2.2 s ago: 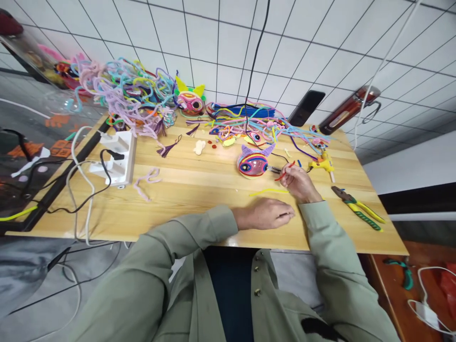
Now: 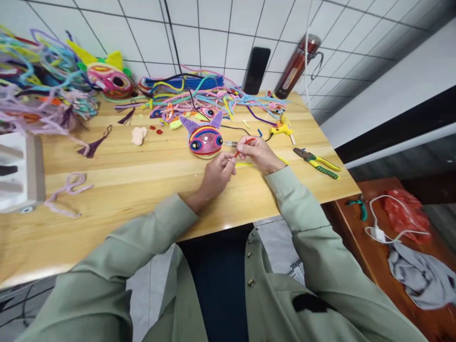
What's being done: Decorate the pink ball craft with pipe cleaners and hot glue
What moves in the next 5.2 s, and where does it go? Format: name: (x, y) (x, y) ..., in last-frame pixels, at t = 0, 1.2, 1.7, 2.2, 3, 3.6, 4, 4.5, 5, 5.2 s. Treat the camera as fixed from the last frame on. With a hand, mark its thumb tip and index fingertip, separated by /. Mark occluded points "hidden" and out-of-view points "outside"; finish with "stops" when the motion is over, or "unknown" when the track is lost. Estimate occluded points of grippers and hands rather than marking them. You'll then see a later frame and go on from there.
left hand: (234, 159)/(234, 161) (190, 141)/(178, 131) (201, 145)/(184, 128) (203, 148)/(189, 131) stops
right hand: (233, 147)/(238, 150) (221, 135)/(226, 140) (222, 137)/(224, 142) (222, 137)/(223, 142) stops

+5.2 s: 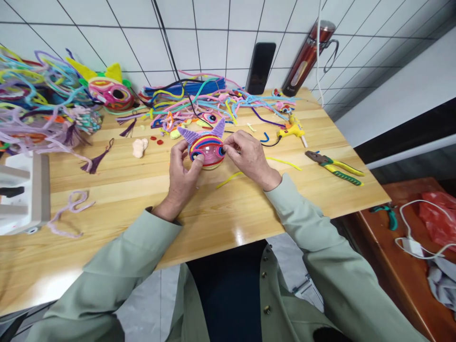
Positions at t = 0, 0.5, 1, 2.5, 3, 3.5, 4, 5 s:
pink ball craft with purple ears: (207, 150) (206, 151) (190, 147) stops
red pipe cleaner: hidden hidden hidden (222, 157) (245, 167) (280, 165) (273, 136) (259, 135)
yellow and green pliers: (333, 166) (333, 166) (333, 166) (333, 166) (333, 166) (332, 166) (384, 151) (271, 169)
left hand: (203, 156)/(191, 142) (202, 157)/(190, 142) (197, 155)/(176, 137) (214, 156)/(214, 161) (238, 166)/(238, 171) (269, 161)/(268, 164) (256, 138)/(255, 143) (245, 138)/(249, 142)
right hand: (225, 146)/(223, 150) (225, 146)/(223, 150) (225, 146)/(224, 150) (226, 153)/(221, 157) (249, 167)/(242, 170) (326, 175)/(336, 159) (368, 167)/(342, 157) (255, 203)/(250, 188)

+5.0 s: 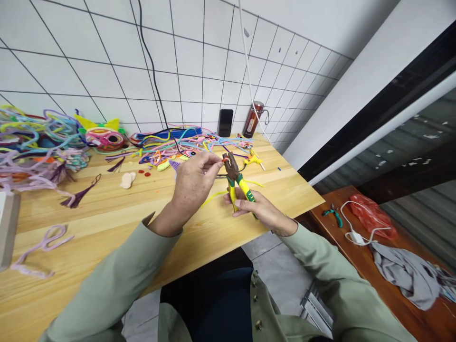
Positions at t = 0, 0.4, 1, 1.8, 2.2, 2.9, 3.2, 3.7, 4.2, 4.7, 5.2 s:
red pipe cleaner: (226, 161) (227, 167) (227, 171) (226, 172) (225, 170) (224, 166) (224, 163) (217, 161) (206, 155) (203, 148) (199, 139)
yellow and green pliers: (236, 181) (235, 180) (236, 182) (242, 186) (287, 175) (287, 181) stops
left hand: (218, 163)/(221, 165) (220, 168)/(225, 171) (220, 169)/(226, 172) (222, 172)/(223, 174) (222, 169)/(222, 171) (224, 166)/(221, 168) (217, 168)/(217, 172) (207, 168)/(206, 174) (208, 161)/(207, 160) (216, 148)/(210, 148) (201, 132)/(191, 146)
right hand: (230, 204)/(226, 198) (229, 203)/(225, 198) (229, 203)/(226, 199) (241, 203)/(240, 201) (282, 182)/(289, 183) (226, 165)/(222, 166) (229, 160)/(229, 166) (219, 160)/(220, 166) (227, 155)/(227, 159) (206, 155)/(205, 159) (198, 142)/(197, 152)

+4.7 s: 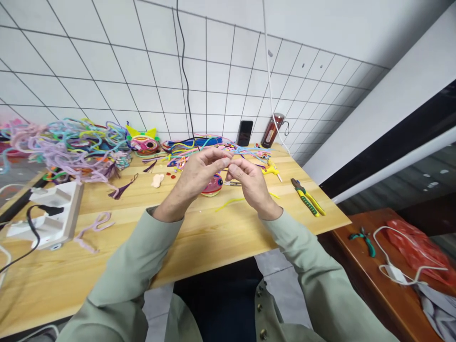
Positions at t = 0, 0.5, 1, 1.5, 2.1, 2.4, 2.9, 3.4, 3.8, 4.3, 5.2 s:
red pipe cleaner: (224, 158) (221, 151) (219, 150) (219, 146) (223, 149) (221, 149) (225, 149) (225, 148) (225, 140) (218, 149) (214, 147)
left hand: (235, 160)/(230, 159) (224, 146)/(214, 156) (217, 143)/(211, 153) (223, 142)/(213, 154) (226, 142)/(220, 152) (218, 139)/(214, 152) (225, 154)/(216, 167) (227, 147)/(219, 161) (227, 144)/(220, 158) (218, 146)/(211, 154) (209, 133)/(209, 144)
right hand: (227, 165)/(225, 169) (220, 153)/(218, 162) (223, 149)/(222, 156) (221, 150)/(217, 153) (224, 144)/(225, 150) (226, 142)/(227, 148) (229, 140)/(228, 148) (229, 140)/(227, 147) (231, 138)/(227, 141) (215, 151)/(221, 158) (221, 147)/(220, 151)

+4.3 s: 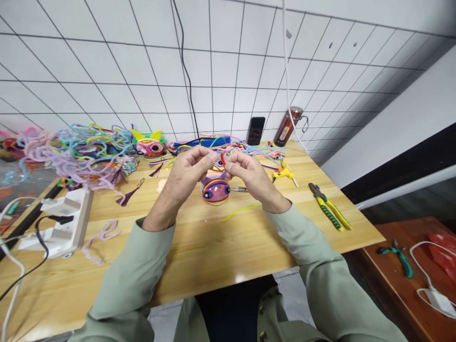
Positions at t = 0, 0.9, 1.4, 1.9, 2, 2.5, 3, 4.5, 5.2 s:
red pipe cleaner: (223, 159) (219, 156) (227, 157) (227, 157) (229, 159) (224, 185) (223, 199) stops
left hand: (223, 156)/(215, 164) (212, 141)/(213, 152) (228, 153)/(218, 161) (225, 152)/(216, 167) (226, 155)/(219, 168) (220, 176)/(217, 189) (219, 195)/(221, 205) (218, 199)/(216, 197) (216, 198)/(212, 202)
right hand: (220, 163)/(227, 168) (226, 158)/(226, 160) (231, 153)/(229, 157) (229, 156)/(227, 158) (232, 157)/(228, 159) (231, 186)/(232, 179) (229, 194)/(227, 197) stops

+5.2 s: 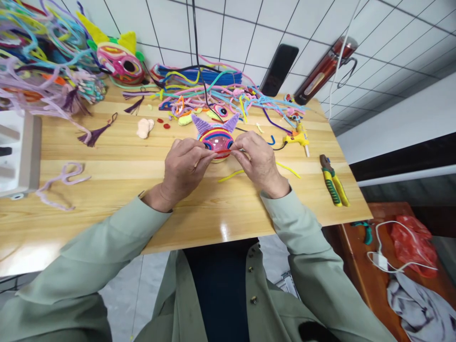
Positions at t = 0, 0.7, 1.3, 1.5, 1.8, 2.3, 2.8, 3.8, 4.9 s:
red pipe cleaner: (222, 154) (221, 155) (222, 152) (221, 150) (220, 136) (219, 138) hidden hidden hidden
left hand: (216, 154)/(209, 158) (218, 156)/(211, 158) (215, 155)/(210, 156) (214, 153)/(210, 155) (209, 147)/(191, 128) (212, 139)/(205, 126) (214, 137)/(205, 129) (213, 140)/(204, 131) (218, 143)/(209, 134)
right hand: (230, 149)/(228, 153) (223, 153)/(222, 155) (225, 152)/(223, 154) (227, 149)/(226, 151) (229, 139)/(229, 143) (228, 139)/(226, 143) (234, 136)/(239, 135) (224, 140)/(230, 136) (226, 145)/(233, 132)

